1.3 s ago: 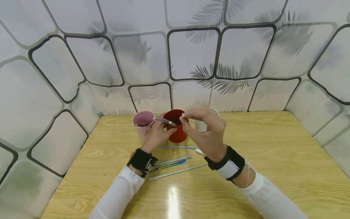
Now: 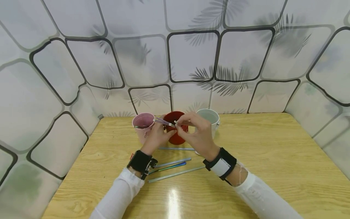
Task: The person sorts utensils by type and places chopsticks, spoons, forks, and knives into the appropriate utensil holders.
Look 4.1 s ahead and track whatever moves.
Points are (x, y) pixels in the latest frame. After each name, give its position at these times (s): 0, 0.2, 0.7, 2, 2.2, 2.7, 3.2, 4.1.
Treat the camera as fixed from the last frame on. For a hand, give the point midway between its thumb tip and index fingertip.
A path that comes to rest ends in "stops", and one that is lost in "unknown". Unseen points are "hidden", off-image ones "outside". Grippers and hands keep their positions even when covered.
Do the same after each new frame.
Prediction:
pale green chopstick: (176, 123) (175, 125) (172, 125) stops
right hand: (178, 125) (177, 126) (175, 128) (172, 128) (173, 129) (174, 143) (182, 144) (185, 150)

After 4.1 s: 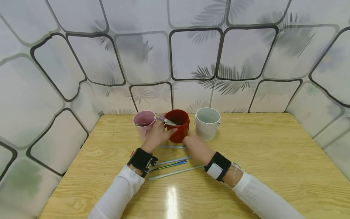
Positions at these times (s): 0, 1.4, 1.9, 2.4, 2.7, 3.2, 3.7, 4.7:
light blue chopstick: (178, 147) (180, 146) (202, 141) (205, 124) (198, 124) (193, 122) (185, 123) (175, 121)
right hand: (186, 148) (202, 145) (228, 143) (231, 131) (224, 128) (214, 122) (199, 126) (172, 124)

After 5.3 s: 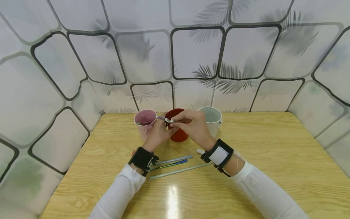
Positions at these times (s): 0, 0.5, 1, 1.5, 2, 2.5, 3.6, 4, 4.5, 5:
light blue chopstick: (173, 160) (173, 160) (173, 160) (173, 160) (173, 160) (173, 160) (171, 157) (180, 155) (185, 158) (184, 152)
right hand: (171, 123) (173, 122) (180, 128) (174, 155) (166, 161) (162, 162) (176, 155) (187, 156) (195, 159) (194, 154)

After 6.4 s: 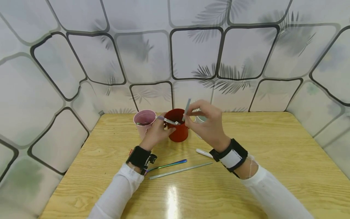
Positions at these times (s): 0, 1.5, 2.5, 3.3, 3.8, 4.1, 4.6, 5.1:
light blue chopstick: (186, 111) (178, 123) (177, 123) (176, 123) (176, 123) hidden hidden hidden
right hand: (186, 115) (181, 125) (182, 125) (171, 159) (168, 173) (166, 176) stops

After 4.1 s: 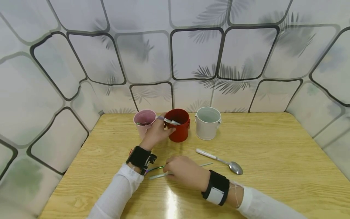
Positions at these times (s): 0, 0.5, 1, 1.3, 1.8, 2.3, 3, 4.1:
pale green chopstick: (165, 175) (165, 175) (165, 175) (163, 175) (164, 176) (168, 172) (172, 159) (189, 126)
right hand: (166, 176) (163, 176) (166, 175) (166, 175) (168, 175) (174, 173) (175, 161) (191, 132)

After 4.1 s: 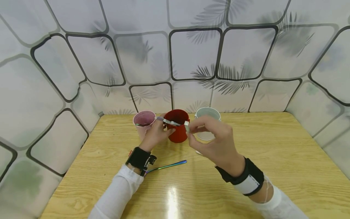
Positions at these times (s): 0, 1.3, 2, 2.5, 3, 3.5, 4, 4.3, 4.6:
pale green chopstick: (187, 127) (182, 120) (177, 125) (174, 125) (168, 122) stops
right hand: (189, 132) (183, 122) (178, 126) (176, 127) (175, 127) (174, 127) (193, 119) (210, 109) (219, 105)

